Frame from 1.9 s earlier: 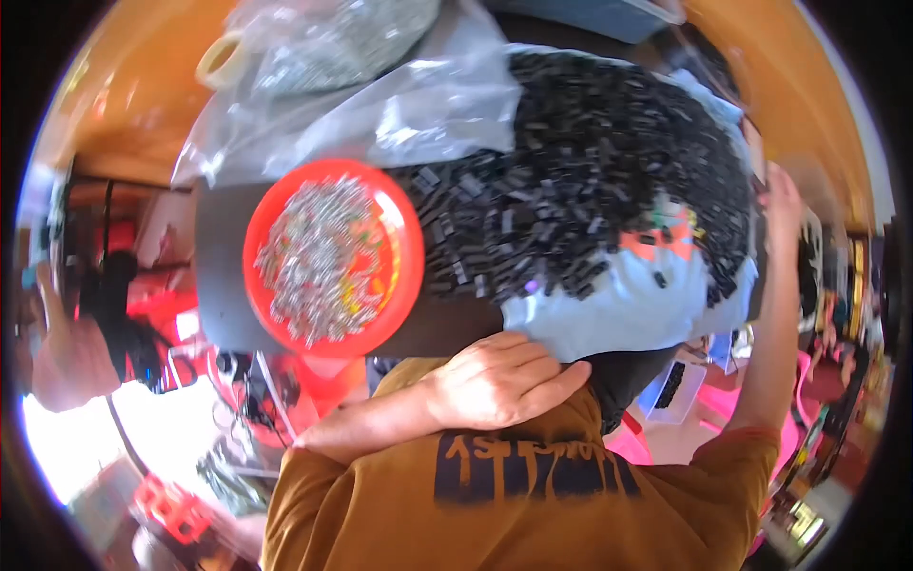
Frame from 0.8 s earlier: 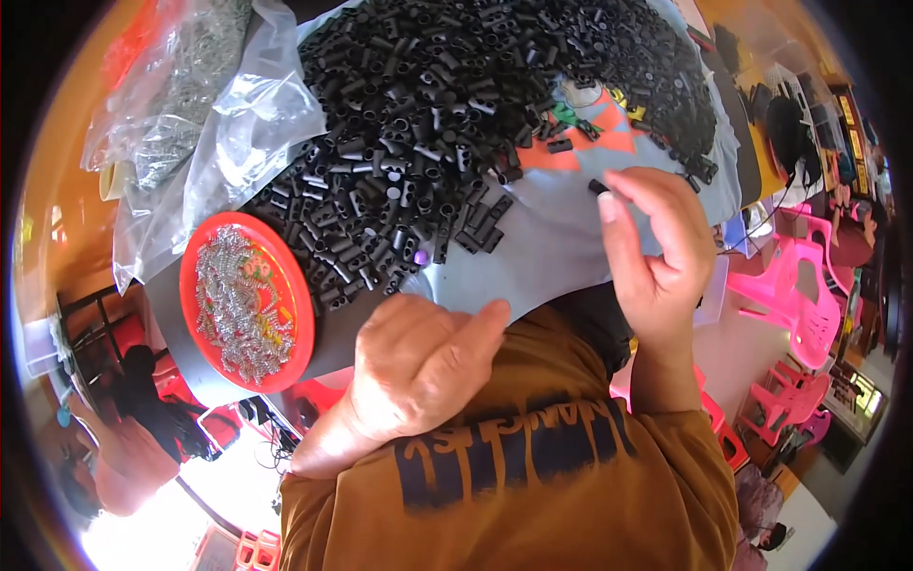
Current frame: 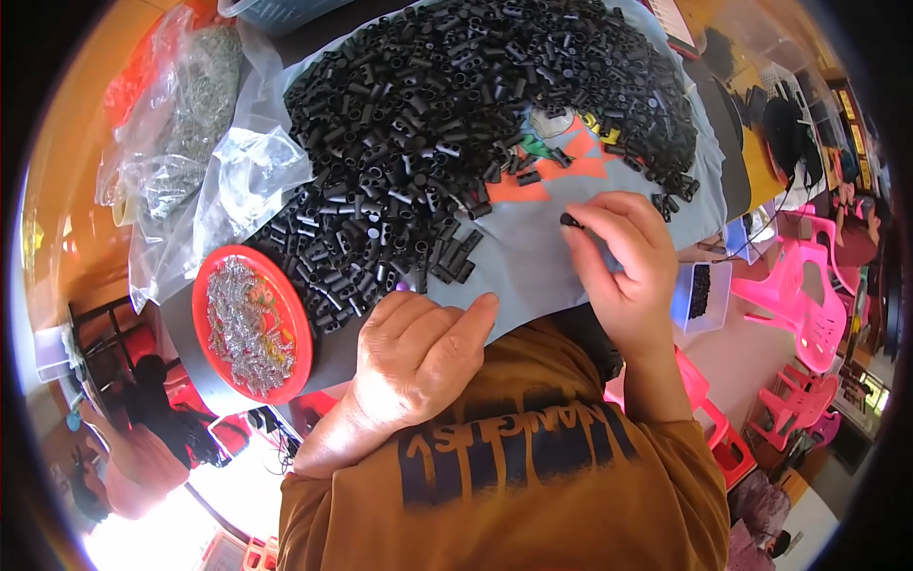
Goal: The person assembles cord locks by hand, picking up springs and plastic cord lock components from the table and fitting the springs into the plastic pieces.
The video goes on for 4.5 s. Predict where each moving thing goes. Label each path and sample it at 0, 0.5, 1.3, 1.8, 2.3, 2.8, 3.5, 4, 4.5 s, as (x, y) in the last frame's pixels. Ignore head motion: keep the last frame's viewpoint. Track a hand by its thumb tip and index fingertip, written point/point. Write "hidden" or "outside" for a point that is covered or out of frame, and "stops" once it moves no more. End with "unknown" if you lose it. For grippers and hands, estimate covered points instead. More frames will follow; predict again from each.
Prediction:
black plastic cord lock barrel: (571, 220) (519, 330) (435, 351) (427, 350) (447, 332) (445, 326) (318, 378) (354, 362) (373, 354)
left hand: (463, 318)/(491, 296) (467, 352)/(478, 326) (411, 377)/(388, 363) (297, 361)/(282, 343) (259, 331)/(240, 312) (253, 326)/(242, 309) (309, 381)/(269, 339) (327, 372)/(311, 350) (347, 369)/(332, 347)
right hand: (571, 235)/(575, 213) (498, 349)/(483, 330) (435, 370)/(426, 333) (424, 364)/(403, 338) (440, 342)/(424, 317) (437, 334)/(422, 311) (319, 394)/(296, 362) (354, 373)/(340, 353) (366, 366)/(358, 347)

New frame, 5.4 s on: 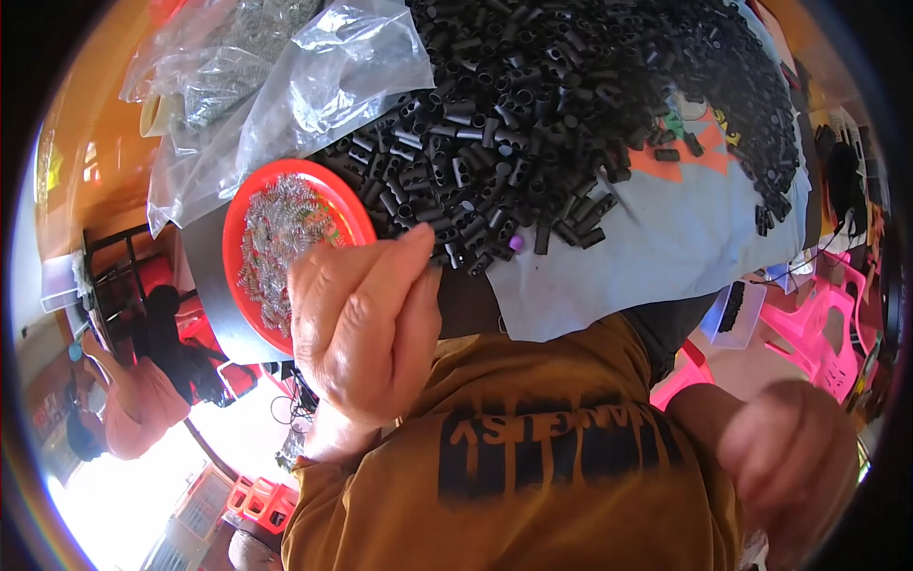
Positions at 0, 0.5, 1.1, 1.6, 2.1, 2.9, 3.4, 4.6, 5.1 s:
left hand: (420, 269)/(423, 237) (456, 261)/(460, 223) (531, 272)/(558, 250) (693, 212)/(701, 217) (781, 293)/(748, 288) (750, 269)/(707, 249) (736, 272)/(697, 250) (761, 268)/(714, 248) (758, 270)/(708, 249)

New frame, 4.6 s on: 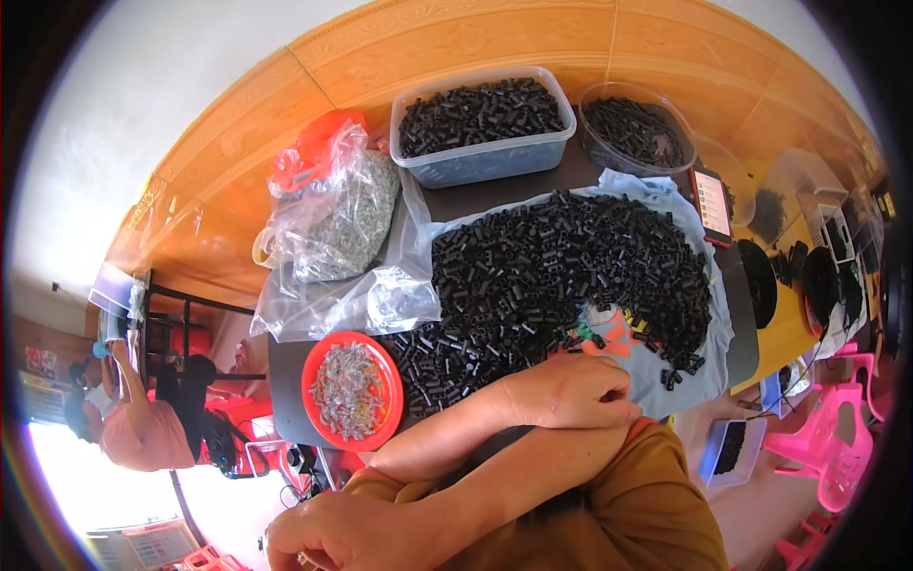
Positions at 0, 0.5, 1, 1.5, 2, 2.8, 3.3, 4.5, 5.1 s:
left hand: (635, 413)/(609, 405) (634, 415)/(606, 406) (630, 411)/(599, 405) (629, 414)/(594, 407) (629, 412)/(587, 407) (638, 409)/(610, 400) (640, 410)/(616, 400) (627, 415)/(598, 410) (624, 414)/(592, 408)

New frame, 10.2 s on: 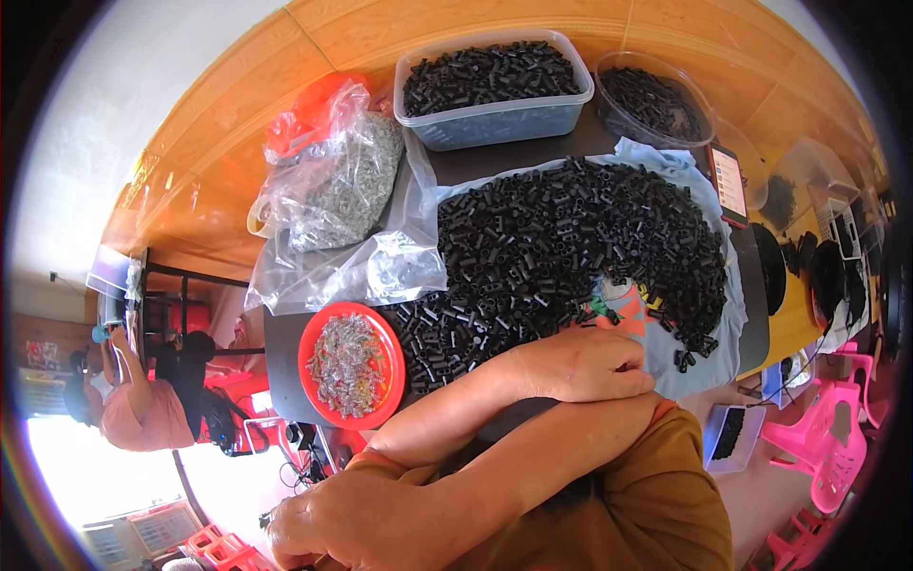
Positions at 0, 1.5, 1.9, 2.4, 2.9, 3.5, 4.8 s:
black plastic cord lock barrel: (265, 521) (266, 520) (265, 528) (333, 533) (384, 458) (445, 461) (512, 508)
left hand: (645, 384)/(618, 380) (640, 378)/(610, 381) (628, 365)/(622, 366) (608, 375)/(634, 357) stops
right hand: outside outside outside (340, 551)/(340, 532) (389, 473)/(379, 471) (448, 473)/(439, 476) (520, 519)/(506, 515)

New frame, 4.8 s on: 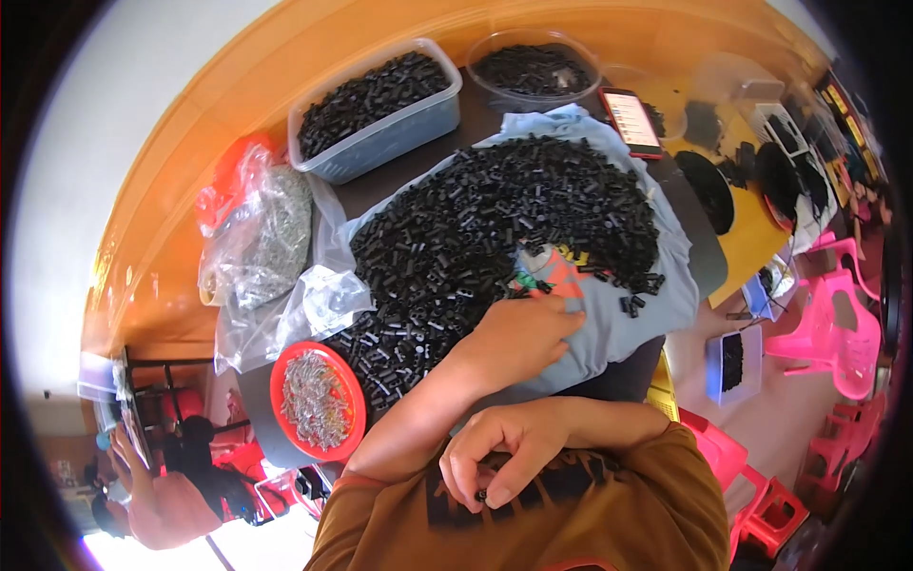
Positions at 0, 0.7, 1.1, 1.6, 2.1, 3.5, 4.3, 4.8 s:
black plastic cord lock barrel: (482, 495) (502, 430) (518, 376) hidden hidden (395, 379) (410, 401) (409, 456)
left hand: (559, 350)/(577, 319) (555, 327)/(561, 306) (517, 377)/(529, 354) (479, 391)/(495, 373) (436, 379)/(436, 360) (369, 383)/(422, 360) (386, 397)/(419, 392) (392, 446)/(421, 468)
right hand: (492, 505)/(480, 504) (504, 450)/(495, 445) (521, 402)/(513, 394) (489, 395)/(472, 391) (446, 386)/(425, 382) (492, 303)/(486, 286) (459, 401)/(442, 371) (577, 333)/(577, 320)

